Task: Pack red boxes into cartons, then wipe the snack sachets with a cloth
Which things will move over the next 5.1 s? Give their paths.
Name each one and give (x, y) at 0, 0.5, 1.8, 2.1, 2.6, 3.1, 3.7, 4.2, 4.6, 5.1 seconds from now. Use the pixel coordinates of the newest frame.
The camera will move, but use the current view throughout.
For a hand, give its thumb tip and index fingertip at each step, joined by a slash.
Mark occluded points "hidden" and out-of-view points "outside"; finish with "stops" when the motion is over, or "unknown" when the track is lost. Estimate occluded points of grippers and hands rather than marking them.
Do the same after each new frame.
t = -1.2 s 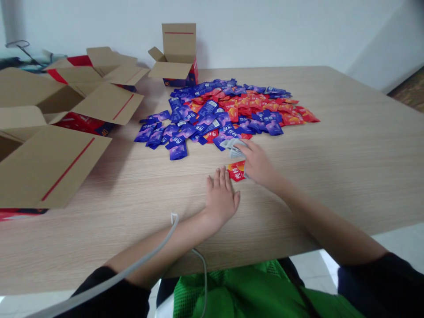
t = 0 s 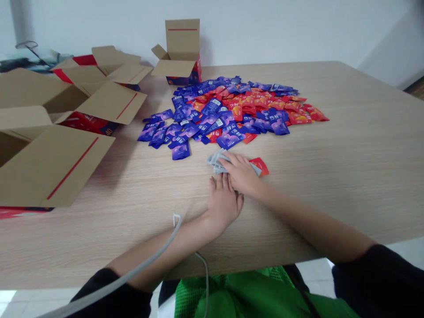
light grey cloth: (222, 163) (243, 157) (266, 159) (259, 156) (237, 161) (265, 159) (231, 163) (269, 156) (231, 159) (259, 156)
red snack sachet: (256, 167) (245, 175) (250, 171) (249, 171) (242, 177) (245, 174) (248, 171) (249, 170) (239, 174) (248, 170)
right hand: (232, 167)/(221, 156) (249, 169)/(241, 157) (271, 171)/(262, 158) (265, 164)/(252, 150) (244, 172)/(235, 159) (272, 169)/(263, 156) (240, 172)/(229, 162) (276, 162)/(266, 150) (242, 167)/(226, 154) (265, 165)/(257, 152)

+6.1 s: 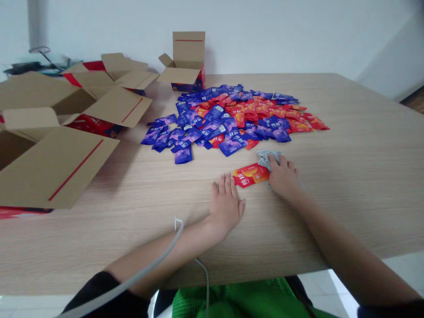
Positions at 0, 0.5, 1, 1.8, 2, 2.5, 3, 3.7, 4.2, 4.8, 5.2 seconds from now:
light grey cloth: (269, 161) (236, 162) (258, 166) (241, 166) (256, 162) (254, 156) (252, 165) (231, 164) (249, 163) (262, 172) (228, 174)
red snack sachet: (251, 175) (244, 178) (247, 175) (243, 182) (248, 178) (249, 178) (247, 178) (252, 178) (247, 178) (253, 183) (258, 179)
left hand: (243, 199)/(233, 178) (244, 199)/(233, 180) (243, 200)/(233, 178) (244, 200)/(233, 179) (243, 200)/(233, 178) (244, 200)/(234, 178) (243, 200)/(233, 177) (244, 200)/(234, 180) (244, 200)/(234, 178) (245, 205)/(233, 182) (244, 206)/(233, 187)
right hand: (272, 172)/(269, 157) (246, 175)/(233, 159) (264, 175)/(256, 159) (245, 179)/(238, 165) (260, 174)/(256, 161) (261, 171)/(253, 155) (257, 178)/(251, 161) (242, 175)/(232, 160) (255, 175)/(250, 161) (272, 182)/(258, 161) (236, 187)/(224, 175)

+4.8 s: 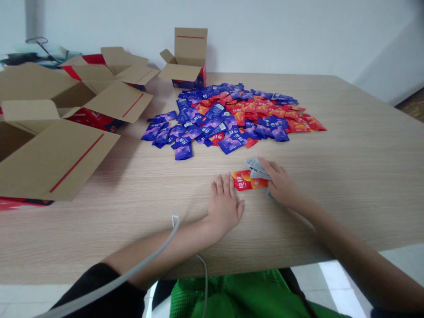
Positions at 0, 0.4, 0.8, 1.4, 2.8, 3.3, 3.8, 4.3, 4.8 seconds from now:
light grey cloth: (260, 170) (227, 172) (251, 168) (240, 158) (233, 167) (267, 164) (228, 167) (257, 166) (235, 161)
red snack sachet: (251, 180) (256, 177) (247, 180) (244, 179) (248, 178) (251, 176) (255, 175) (248, 177) (241, 180)
right hand: (270, 180)/(257, 159) (234, 184)/(223, 172) (258, 180)/(252, 166) (250, 172)/(238, 158) (241, 180)/(233, 167) (272, 175)/(266, 163) (235, 181)/(228, 168) (263, 177)/(257, 164) (244, 172)/(234, 159)

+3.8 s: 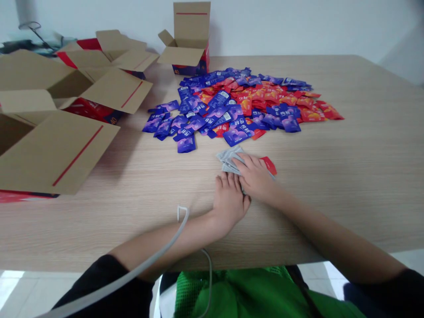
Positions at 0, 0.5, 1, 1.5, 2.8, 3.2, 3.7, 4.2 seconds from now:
light grey cloth: (232, 160) (263, 158) (240, 153) (256, 157) (267, 159) (277, 164) (245, 162) (290, 163)
red snack sachet: (262, 168) (253, 170) (246, 173) (251, 172) (253, 170) (257, 169) (247, 175) (256, 168)
right hand: (239, 174)/(232, 160) (269, 170)/(263, 156) (250, 165)/(239, 151) (263, 171)/(257, 155) (269, 174)/(266, 156) (278, 164)/(271, 144) (251, 172)/(241, 160) (286, 164)/(277, 151)

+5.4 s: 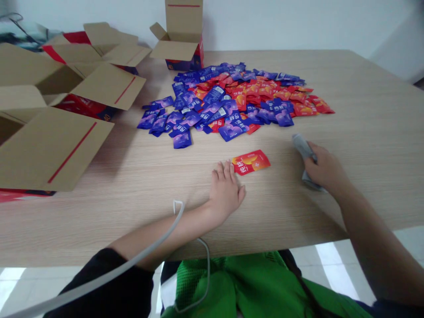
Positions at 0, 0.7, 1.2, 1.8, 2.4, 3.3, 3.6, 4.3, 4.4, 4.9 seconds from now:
light grey cloth: (305, 157) (263, 153) (270, 159) (259, 148) (263, 151) (248, 156) (270, 157) (281, 158) (284, 159) (279, 153)
red snack sachet: (251, 162) (247, 162) (247, 162) (248, 163) (245, 165) (241, 169) (249, 164) stops
right hand: (305, 156)/(300, 142) (262, 165)/(260, 151) (262, 161)/(266, 151) (260, 154)/(253, 135) (261, 163)/(258, 149) (245, 170)/(239, 157) (267, 169)/(264, 154) (249, 175)/(259, 154) (260, 173)/(267, 151) (280, 153)/(279, 135)

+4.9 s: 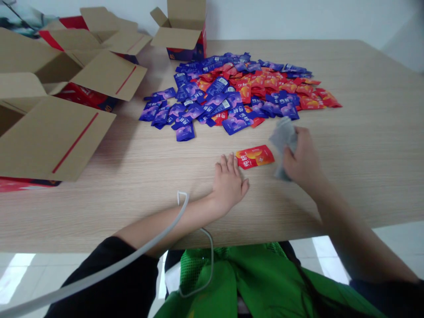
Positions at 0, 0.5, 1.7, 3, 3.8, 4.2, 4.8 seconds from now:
light grey cloth: (284, 147) (260, 150) (275, 153) (275, 144) (264, 147) (277, 145) (278, 156)
right hand: (284, 146)/(284, 128) (258, 163)/(252, 147) (276, 166)/(268, 152) (277, 153)/(271, 143) (266, 159)/(259, 148) (281, 153)/(273, 142) (284, 165)/(272, 157)

